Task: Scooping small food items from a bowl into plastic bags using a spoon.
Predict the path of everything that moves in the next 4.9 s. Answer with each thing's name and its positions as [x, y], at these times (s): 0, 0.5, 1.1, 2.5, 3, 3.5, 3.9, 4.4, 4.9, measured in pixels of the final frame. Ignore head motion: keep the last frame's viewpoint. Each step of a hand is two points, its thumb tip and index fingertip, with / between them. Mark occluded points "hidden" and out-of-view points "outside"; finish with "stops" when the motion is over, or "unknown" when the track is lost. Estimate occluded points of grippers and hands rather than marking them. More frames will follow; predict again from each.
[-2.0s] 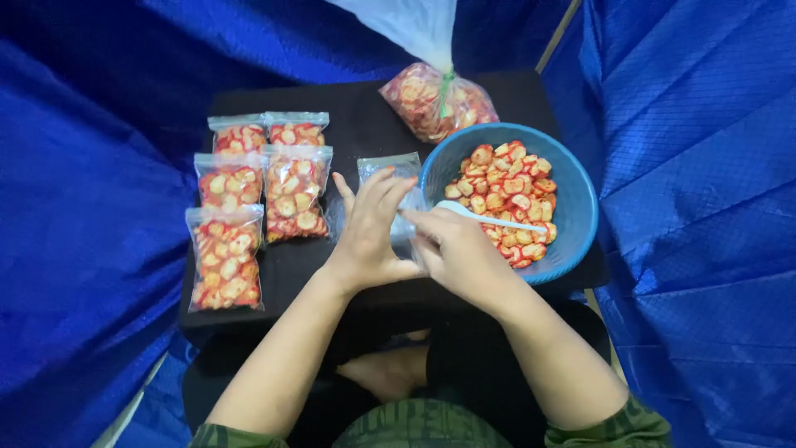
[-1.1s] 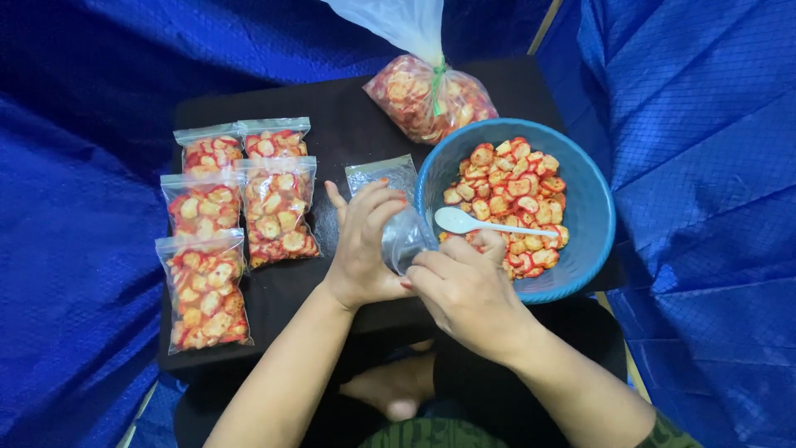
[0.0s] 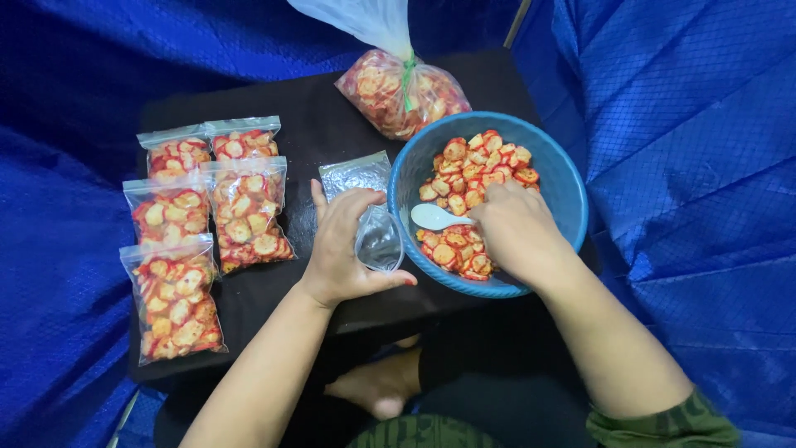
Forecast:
white plastic spoon: [448, 219] [519, 195] [504, 257] [539, 155] [496, 173] [530, 246] [486, 251] [550, 260] [497, 206]
left hand: [420, 280]/[381, 191] [422, 284]/[389, 196] [419, 285]/[389, 195] [422, 286]/[392, 196] [422, 285]/[392, 196] [423, 280]/[390, 195] [422, 283]/[389, 193] [418, 290]/[392, 202] [424, 297]/[399, 203]
right hand: [478, 226]/[481, 229] [568, 207]/[548, 206] [529, 255]/[511, 255] [566, 158]/[565, 174] [535, 184]/[518, 182] [559, 251]/[559, 256] [510, 262]/[507, 265] [603, 272]/[586, 265] [523, 202]/[520, 210]

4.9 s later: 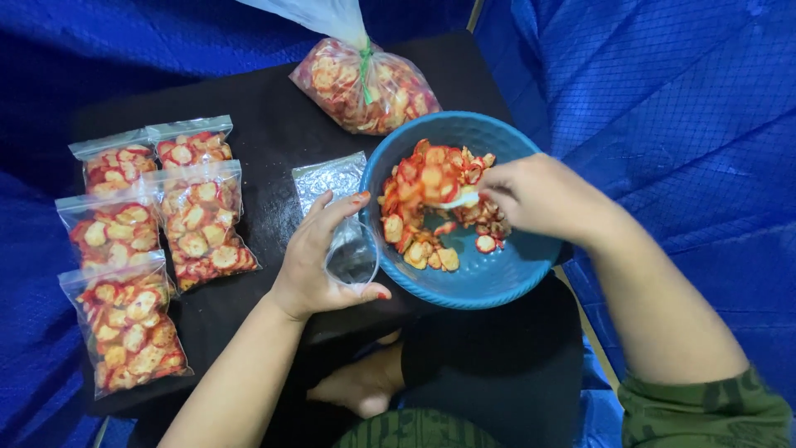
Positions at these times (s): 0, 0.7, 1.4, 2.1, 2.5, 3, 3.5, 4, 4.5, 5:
white plastic spoon: [464, 199] [487, 227] [471, 225] [405, 214] [498, 220] [518, 202] [485, 262] [447, 209] [498, 236] [446, 251]
right hand: [492, 191]/[490, 200] [526, 221]/[517, 233] [505, 219]/[495, 221] [460, 232]/[441, 211] [530, 214]/[523, 212] [552, 191]/[548, 193] [517, 247]/[512, 261] [479, 204]/[469, 209] [548, 229]/[536, 228] [472, 245]/[462, 246]

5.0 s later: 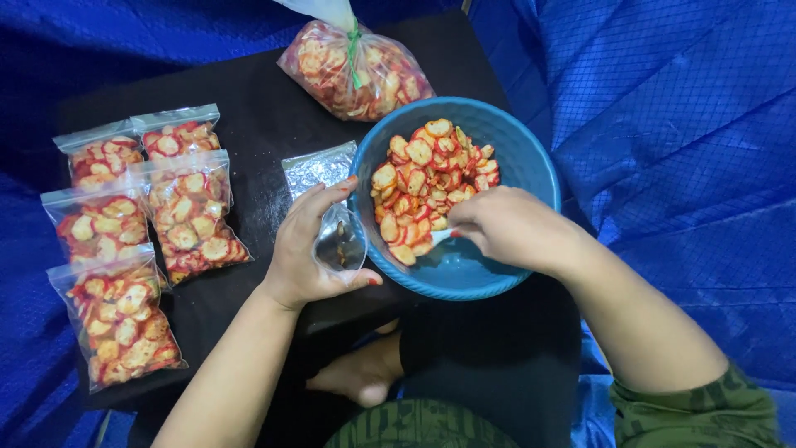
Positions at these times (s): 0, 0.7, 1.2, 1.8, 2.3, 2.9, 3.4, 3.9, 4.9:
white plastic spoon: [439, 236] [435, 160] [436, 163] [438, 149] [421, 157] [428, 191] [429, 201] [405, 196] [469, 229]
left hand: [388, 281]/[347, 189] [389, 282]/[348, 187] [386, 295]/[346, 187] [382, 304]/[345, 188] [381, 299]/[344, 189] stops
right hand: [466, 229]/[456, 230] [468, 157]/[461, 156] [469, 160]/[463, 159] [474, 149]/[462, 149] [469, 163]/[456, 155] [470, 206]/[469, 192] [467, 205]/[458, 202] [455, 202]/[442, 202] [511, 215]/[504, 231]

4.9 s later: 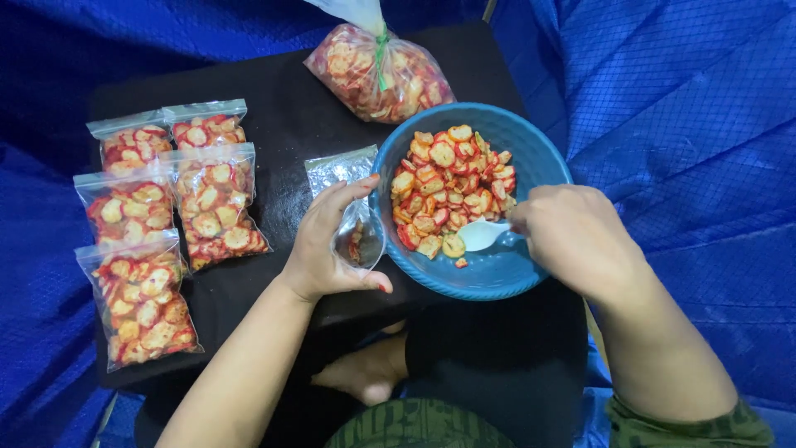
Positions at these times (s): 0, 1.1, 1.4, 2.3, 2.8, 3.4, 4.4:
white plastic spoon: [489, 233] [393, 238] [470, 235] [452, 247] [394, 209] [471, 246] [451, 224]
right hand: [532, 221]/[524, 236] [458, 226]/[432, 226] [513, 226]/[505, 234] [500, 246]/[483, 244] [456, 223]/[438, 206] [514, 245]/[507, 259] [496, 227]/[481, 224]

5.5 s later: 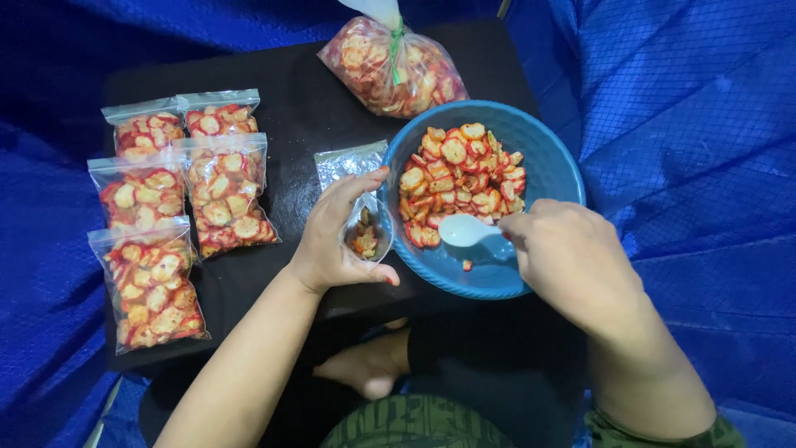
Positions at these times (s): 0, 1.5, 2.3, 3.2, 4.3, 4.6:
white plastic spoon: [473, 230] [444, 229] [487, 220] [468, 218] [454, 207] [482, 248]
right hand: [521, 240]/[512, 234] [491, 232]/[479, 227] [538, 225]/[521, 229] [511, 227]/[498, 224] [508, 227]/[497, 208] [523, 251]/[518, 265]

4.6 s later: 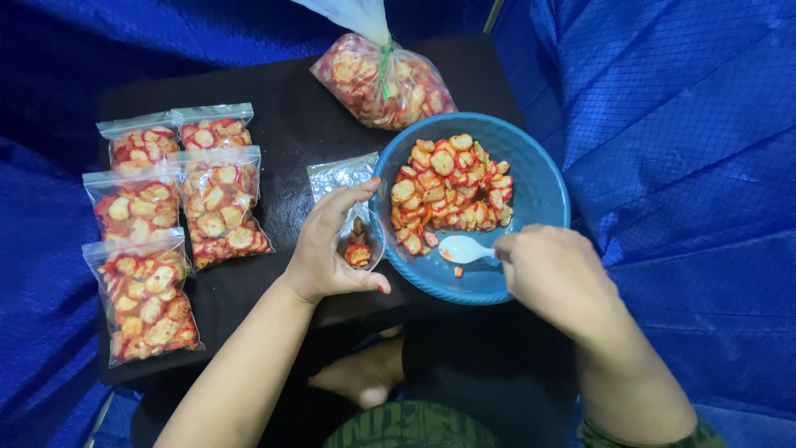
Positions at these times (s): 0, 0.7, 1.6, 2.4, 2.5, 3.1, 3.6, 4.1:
white plastic spoon: [471, 250] [455, 221] [453, 211] [465, 223] [476, 232] [458, 218] [468, 218] [402, 212]
right hand: [511, 252]/[507, 266] [493, 229]/[480, 227] [504, 228]/[484, 219] [513, 234]/[498, 232] [524, 238]/[507, 245] [497, 225]/[484, 226] [514, 236]/[498, 228] [464, 246]/[444, 217]

